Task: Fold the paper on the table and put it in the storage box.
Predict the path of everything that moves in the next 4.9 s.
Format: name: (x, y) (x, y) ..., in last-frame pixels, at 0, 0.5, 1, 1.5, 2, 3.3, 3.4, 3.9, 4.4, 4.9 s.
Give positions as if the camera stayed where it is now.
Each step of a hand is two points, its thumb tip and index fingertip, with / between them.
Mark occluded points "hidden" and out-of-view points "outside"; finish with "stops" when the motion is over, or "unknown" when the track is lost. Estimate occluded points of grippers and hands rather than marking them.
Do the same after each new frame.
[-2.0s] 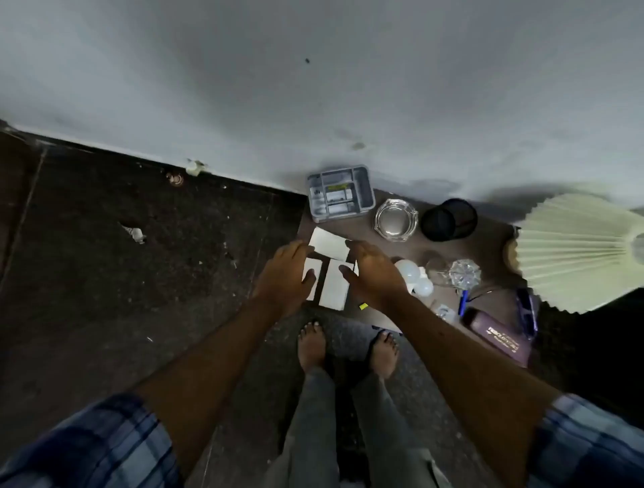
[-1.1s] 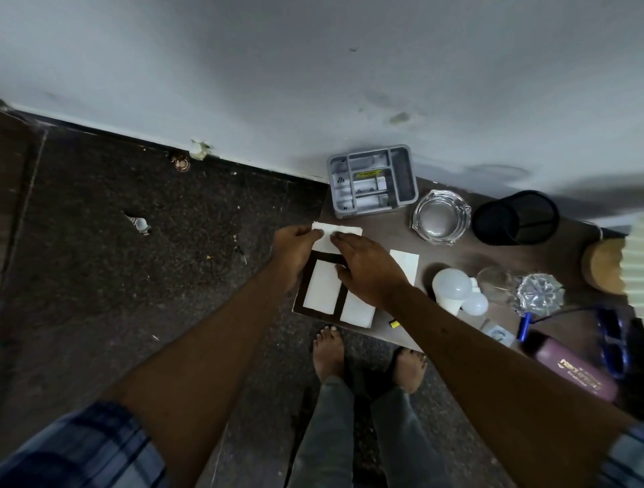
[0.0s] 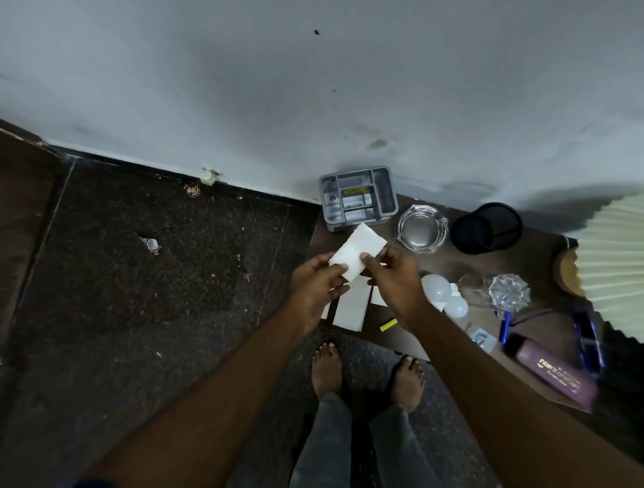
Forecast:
folded white paper: (357, 252) (360, 181) (359, 162) (355, 168) (354, 175) stops
folded white paper: (326, 308) (326, 308) (326, 308) (326, 308) (326, 308) (326, 308) (326, 308) (326, 308) (306, 276) (304, 273)
left hand: (347, 268)/(343, 258) (348, 186)/(345, 181) (341, 173)/(341, 158) (344, 175)/(343, 158) (345, 180)/(345, 162) (315, 228)/(316, 218) (306, 244)/(309, 236) (303, 281)/(297, 274) (301, 270)/(298, 269) (298, 269)/(295, 268)
right hand: (365, 256)/(366, 261) (370, 186)/(375, 188) (368, 163)/(371, 164) (363, 172)/(366, 162) (363, 177)/(363, 174) (352, 214)/(357, 210) (350, 229)/(355, 225) (324, 292)/(331, 271) (314, 272)/(318, 252) (320, 272)/(328, 252)

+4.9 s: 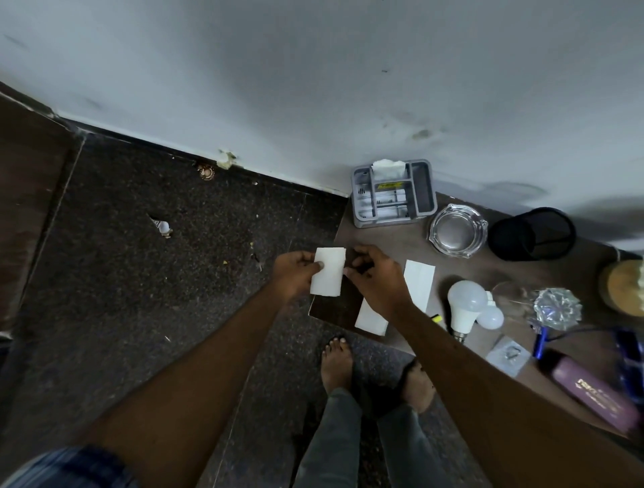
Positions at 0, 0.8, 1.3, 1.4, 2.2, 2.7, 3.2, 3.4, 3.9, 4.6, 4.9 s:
folded white paper: (328, 272) (366, 261) (385, 207) (382, 199) (368, 178) (358, 186) (361, 201) stops
folded white paper: (372, 317) (372, 317) (372, 317) (372, 317) (372, 317) (372, 317) (372, 317) (372, 317) (372, 317) (363, 291) (343, 279)
left hand: (321, 266)/(317, 264) (354, 260)/(353, 243) (368, 222)/(363, 197) (367, 216)/(363, 190) (358, 203)/(353, 179) (348, 212)/(345, 183) (346, 235)/(344, 215) (354, 259)/(355, 240) (365, 294)/(368, 281) (335, 280)/(335, 267) (327, 268)/(322, 259)
right hand: (345, 271)/(354, 250) (374, 255)/(376, 258) (384, 214)/(386, 213) (384, 216)/(386, 200) (383, 207)/(371, 174) (373, 211)/(364, 179) (377, 225)/(377, 199) (382, 245)/(384, 219) (390, 298)/(393, 273) (370, 303)/(364, 271) (353, 292)/(346, 257)

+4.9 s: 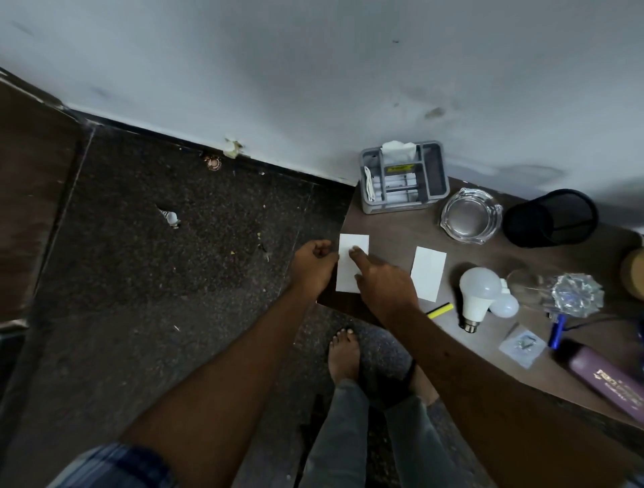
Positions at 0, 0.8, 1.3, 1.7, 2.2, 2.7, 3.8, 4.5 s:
folded white paper: (351, 263) (357, 260) (415, 175) (412, 150) (407, 168) (408, 152) (405, 169) (403, 170)
left hand: (335, 254)/(329, 245) (347, 249)/(348, 246) (395, 173)/(398, 163) (389, 151)/(390, 143) (395, 155)/(394, 150) (396, 142)/(395, 137) (383, 163)/(387, 151) (396, 273)/(401, 259)
right hand: (361, 279)/(355, 243) (363, 260)/(370, 240) (428, 165)/(436, 172) (427, 141)/(432, 138) (420, 158)/(426, 154) (424, 151)/(429, 143) (419, 166)/(421, 149) (417, 276)/(418, 259)

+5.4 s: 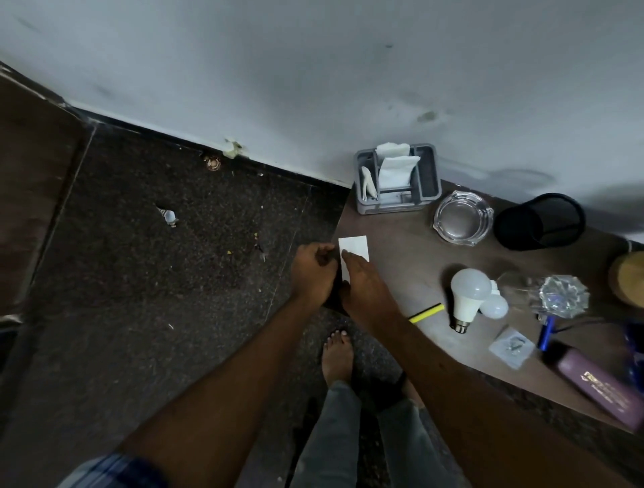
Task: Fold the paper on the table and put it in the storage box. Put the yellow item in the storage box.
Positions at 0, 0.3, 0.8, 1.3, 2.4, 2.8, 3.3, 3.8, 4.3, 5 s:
folded white paper: (354, 256) (337, 251) (341, 256) (391, 250) (459, 151) (445, 157) (447, 158) (446, 165) stops
thin yellow stick: (426, 314) (426, 314) (426, 314) (426, 314) (426, 314) (426, 314) (426, 314) (426, 314) (426, 314) (426, 294)
left hand: (333, 259)/(332, 249) (324, 253)/(328, 252) (332, 245)/(334, 246) (378, 243)/(378, 238) (434, 179)/(432, 153) (426, 187)/(424, 158) (428, 191)/(426, 161) (412, 256)/(415, 246) (402, 304)/(408, 297) (401, 307)/(412, 296)
right hand: (342, 284)/(346, 255) (335, 274)/(331, 250) (359, 259)/(363, 241) (394, 249)/(397, 250) (447, 179)/(442, 155) (440, 188)/(431, 175) (441, 191)/(450, 160) (432, 244)/(435, 220) (424, 312)/(426, 317) (414, 297)/(414, 302)

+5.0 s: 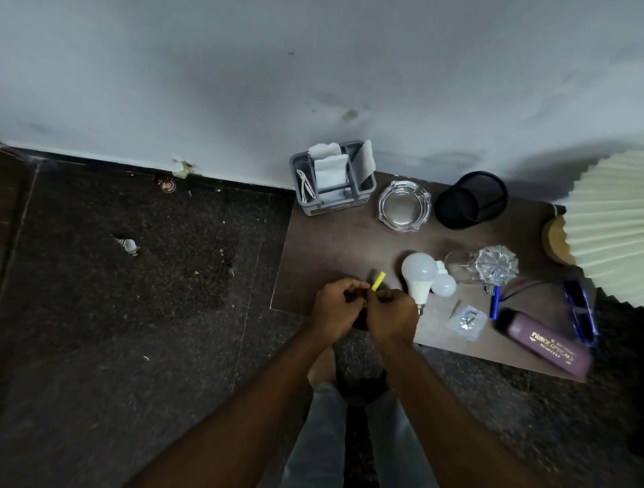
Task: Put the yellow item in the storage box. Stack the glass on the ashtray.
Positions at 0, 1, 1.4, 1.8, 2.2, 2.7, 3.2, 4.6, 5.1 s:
thin yellow stick: (376, 284) (345, 198) (341, 186) (343, 193) (345, 200) stops
left hand: (358, 300)/(367, 288) (340, 218)/(338, 205) (326, 234)/(325, 220) (322, 233)/(320, 220) (318, 231)/(307, 214) (327, 227)/(305, 197) (319, 226)/(304, 196) (443, 312)/(456, 297) (469, 270)/(467, 253)
right hand: (369, 288)/(370, 294) (347, 189)/(349, 179) (343, 179)/(351, 174) (338, 188)/(342, 188) (360, 187)/(364, 178) (357, 201)/(365, 184) (353, 223)/(370, 198) (456, 299)/(463, 289) (525, 294)/(527, 285)

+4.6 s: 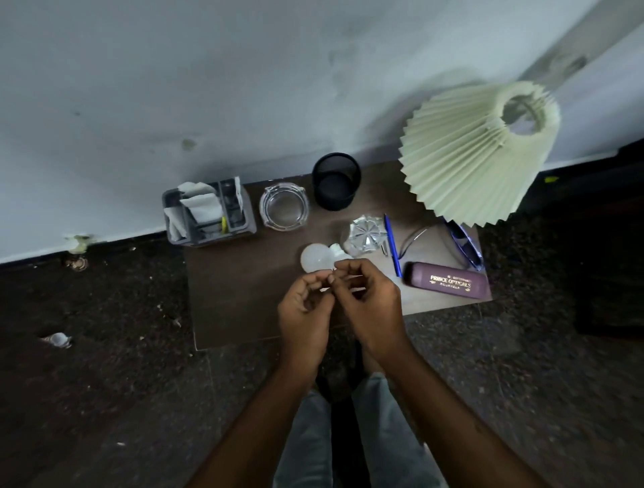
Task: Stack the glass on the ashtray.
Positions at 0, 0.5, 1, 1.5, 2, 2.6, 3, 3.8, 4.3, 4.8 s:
clear drinking glass: (365, 235) (365, 235) (362, 237) (375, 253) (365, 254) (327, 245) (296, 214) (275, 199) (275, 195) (280, 197)
left hand: (329, 293)/(331, 276) (340, 246)/(334, 231) (350, 226)/(354, 218) (359, 236)/(367, 225) (358, 238)/(361, 240) (322, 258)/(312, 222) (294, 246)/(278, 198) (275, 215)/(262, 181) (274, 212)/(257, 172) (284, 227)/(268, 201)
right hand: (332, 278)/(335, 267) (391, 249)/(392, 240) (371, 208)/(361, 227) (379, 218)/(375, 236) (369, 269)/(388, 228) (320, 270)/(331, 218) (289, 247)/(298, 194) (278, 219)/(284, 170) (278, 221)/(287, 164) (294, 221)/(310, 178)

